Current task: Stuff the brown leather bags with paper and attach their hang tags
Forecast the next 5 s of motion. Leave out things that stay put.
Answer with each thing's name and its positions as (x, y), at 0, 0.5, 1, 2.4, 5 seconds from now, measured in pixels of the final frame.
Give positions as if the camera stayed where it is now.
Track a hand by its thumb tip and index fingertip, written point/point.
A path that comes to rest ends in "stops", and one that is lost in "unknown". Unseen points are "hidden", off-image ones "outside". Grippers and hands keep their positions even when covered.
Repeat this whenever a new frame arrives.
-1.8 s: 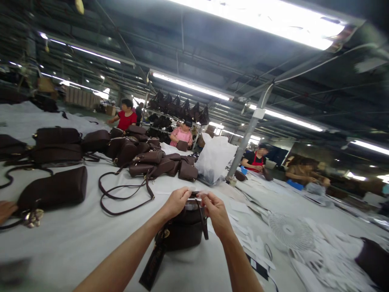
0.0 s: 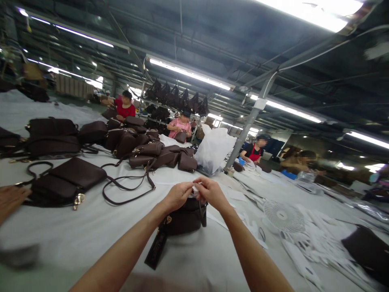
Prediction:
white paper strip: (194, 192) (195, 183) (198, 171) (213, 238) hidden
left hand: (193, 188)/(196, 193) (194, 188)/(198, 189) (200, 185)/(196, 192) unknown
right hand: (194, 185)/(193, 185) (200, 171)/(196, 173) (201, 166)/(200, 162) (213, 232)/(208, 240) (189, 214)/(188, 212)

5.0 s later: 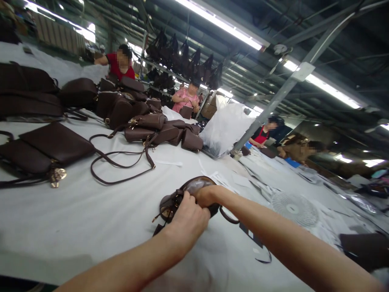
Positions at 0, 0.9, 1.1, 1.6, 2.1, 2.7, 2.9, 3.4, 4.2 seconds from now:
brown leather bag with hang tag: (190, 201) (201, 210) (199, 212) (206, 220) (207, 224) (208, 227) (208, 226) (205, 225) (214, 236)
left hand: (201, 216)/(201, 217) (198, 183)/(198, 184) (191, 181)/(194, 182) (199, 191)/(203, 186) (221, 220)/(226, 211) (222, 221)/(225, 215) (222, 220)/(225, 217) (225, 216)/(222, 215) (212, 206)/(210, 207)
right hand: (192, 204)/(191, 202) (208, 182)/(205, 174) (213, 201)/(207, 183) (220, 220)/(216, 200) (227, 223)/(230, 207) (234, 229)/(245, 214) (235, 228)/(247, 212) (215, 230)/(232, 210) (222, 238)/(228, 237)

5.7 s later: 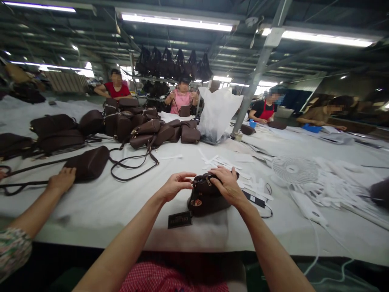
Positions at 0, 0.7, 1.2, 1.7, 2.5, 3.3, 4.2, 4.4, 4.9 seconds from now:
brown leather bag with hang tag: (210, 195) (212, 192) (217, 191) (219, 191) (221, 188) (221, 188) (225, 189) (227, 195) (225, 198)
left hand: (192, 186)/(196, 175) (202, 189)/(206, 179) (212, 190)/(213, 180) (214, 189)/(216, 180) (221, 190)/(223, 183) (218, 188)/(221, 178) (225, 193)/(223, 184) (222, 197)/(222, 183) (213, 188)/(219, 178)
right hand: (212, 176)/(207, 172) (215, 183)/(211, 179) (224, 179)/(222, 178) (220, 180)/(218, 167) (221, 179)/(226, 177) (230, 178)/(227, 181) (227, 184)/(229, 185) (221, 185)/(223, 185) (217, 185)/(220, 186)

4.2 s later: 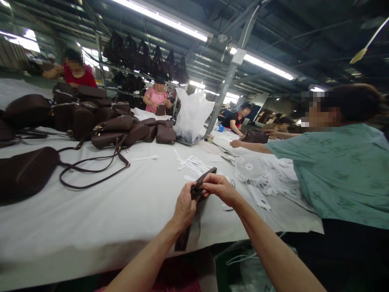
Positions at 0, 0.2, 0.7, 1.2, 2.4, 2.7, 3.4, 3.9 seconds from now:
brown leather bag with hang tag: (199, 191) (201, 197) (199, 203) (187, 204) hidden hidden (258, 141) (258, 141)
brown leather bag with gold charm: (115, 124) (115, 124) (115, 124) (115, 124) (115, 124) (115, 124) (163, 177) (166, 189)
brown leather bag with long strap: (109, 140) (109, 140) (109, 140) (109, 140) (109, 140) (109, 140) (110, 162) (110, 184)
left hand: (199, 195)/(198, 186) (197, 199)/(197, 185) (188, 192)/(194, 181) (187, 194)/(187, 187) (144, 182)/(148, 181) (144, 180)/(149, 178) unknown
right hand: (202, 186)/(203, 186) (197, 187)/(198, 188) (193, 188)/(195, 188) (203, 206)/(196, 172) (115, 147)/(123, 143) (118, 153)/(121, 151) (191, 195)/(194, 200) (184, 205)/(185, 212)

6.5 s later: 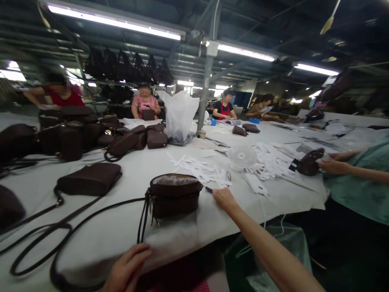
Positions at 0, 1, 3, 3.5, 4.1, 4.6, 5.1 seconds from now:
black hang tag with white label: (210, 191) (176, 269) hidden hidden hidden outside outside
black cord loop: (229, 176) (229, 176) (236, 173) (250, 169) (234, 185) stops
left hand: (138, 269)/(150, 255) (165, 271)/(166, 279) unknown
right hand: (218, 193)/(214, 195) (185, 257)/(188, 260) (234, 169)/(234, 173) (250, 159)/(251, 162) (232, 201)/(230, 201) (155, 275)/(152, 280) (148, 268)/(144, 257)

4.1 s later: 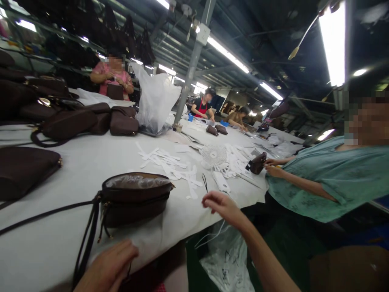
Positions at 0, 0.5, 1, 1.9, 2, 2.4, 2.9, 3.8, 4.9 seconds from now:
brown leather bag with gold charm: (135, 200) (135, 200) (135, 200) (126, 212) (128, 209) (135, 205) (139, 203) (127, 209) (130, 208)
black hang tag with white label: hidden outside outside (111, 239) (109, 223) (117, 220) (113, 213) (114, 212) (121, 206)
left hand: (132, 263)/(139, 265) outside outside (56, 237)/(69, 232) (24, 212)/(40, 208) (95, 219)/(106, 208) (94, 206)/(104, 195) (66, 206)/(69, 210) (83, 196)/(80, 199)
right hand: (204, 204)/(201, 203) outside outside (100, 202)/(102, 207) (103, 197)/(104, 202) (100, 193)/(103, 197) (98, 187)/(103, 191) (89, 194)/(83, 201) (93, 191)/(90, 196)

